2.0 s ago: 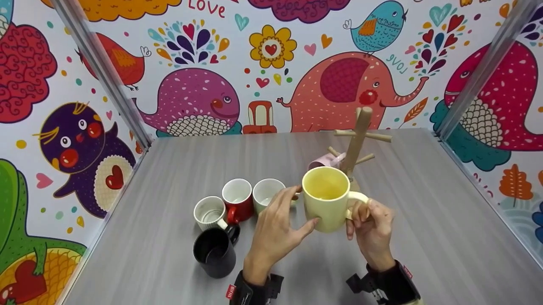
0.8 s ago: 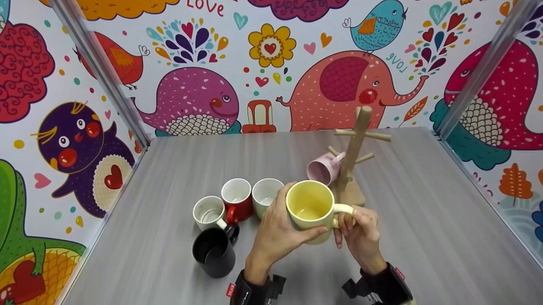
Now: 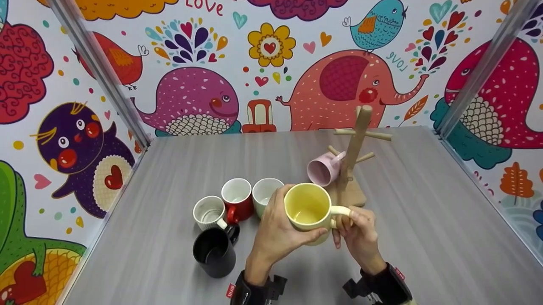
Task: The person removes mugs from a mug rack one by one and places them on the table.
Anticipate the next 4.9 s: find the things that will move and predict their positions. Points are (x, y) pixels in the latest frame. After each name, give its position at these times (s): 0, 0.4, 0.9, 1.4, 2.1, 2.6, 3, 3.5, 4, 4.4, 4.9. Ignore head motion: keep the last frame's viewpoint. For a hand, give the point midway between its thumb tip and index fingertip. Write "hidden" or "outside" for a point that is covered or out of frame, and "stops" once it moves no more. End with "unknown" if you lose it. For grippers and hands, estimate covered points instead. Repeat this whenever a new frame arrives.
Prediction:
yellow mug: (309, 213) (308, 213) (309, 215) (300, 217) (287, 216) (278, 220) (271, 223) (269, 228) (268, 230) (262, 229) (260, 229)
left hand: (311, 211) (310, 211) (309, 209) (302, 209) (287, 211) (277, 216) (272, 222) (268, 226) (267, 226) (263, 227) (262, 227)
right hand: (349, 225) (348, 225) (346, 223) (356, 206) (366, 198) (368, 198) (367, 200) (367, 202) (334, 210) (311, 219) (297, 228)

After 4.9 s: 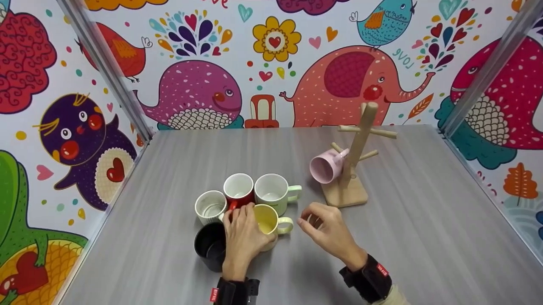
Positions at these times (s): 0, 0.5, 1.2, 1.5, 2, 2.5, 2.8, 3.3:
left hand: (264, 223) (269, 217) (282, 214) (293, 220) (306, 227) stops
right hand: (299, 224) (299, 226) (313, 207) (317, 194) (327, 174) (355, 160) (366, 155) (364, 147)

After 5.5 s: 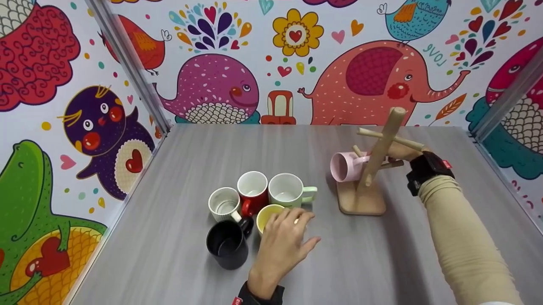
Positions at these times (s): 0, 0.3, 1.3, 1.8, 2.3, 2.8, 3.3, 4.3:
pink mug: (347, 167) (346, 167) (347, 150) (348, 141) (359, 130) (388, 124) (415, 131) (443, 158)
left hand: (315, 231) (316, 232) (318, 233) (326, 238) (338, 243) (353, 250) (363, 261) (371, 271)

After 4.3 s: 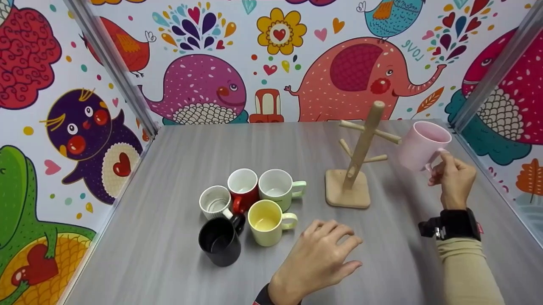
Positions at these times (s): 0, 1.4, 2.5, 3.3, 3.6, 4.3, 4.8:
pink mug: (423, 146) (414, 165) (385, 180) (368, 189) (360, 194) (342, 205) (338, 208)
left hand: (360, 257) (343, 225) (334, 214) stops
right hand: (438, 164) (441, 191) (418, 203) (403, 211) (395, 214) (377, 223) (372, 226)

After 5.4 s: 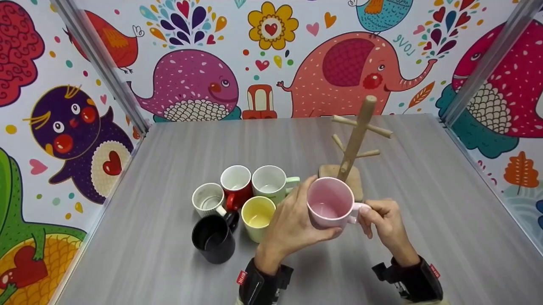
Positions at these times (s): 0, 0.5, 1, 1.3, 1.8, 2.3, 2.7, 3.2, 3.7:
pink mug: (330, 205) (325, 204) (318, 202) (318, 204) (314, 207) (314, 211) stops
left hand: (330, 207) (326, 206) (318, 204) (317, 206) (315, 210) (316, 214) (314, 214) (311, 214) (310, 213)
right hand: (363, 221) (358, 210) (346, 205) (335, 209) (319, 217) stops

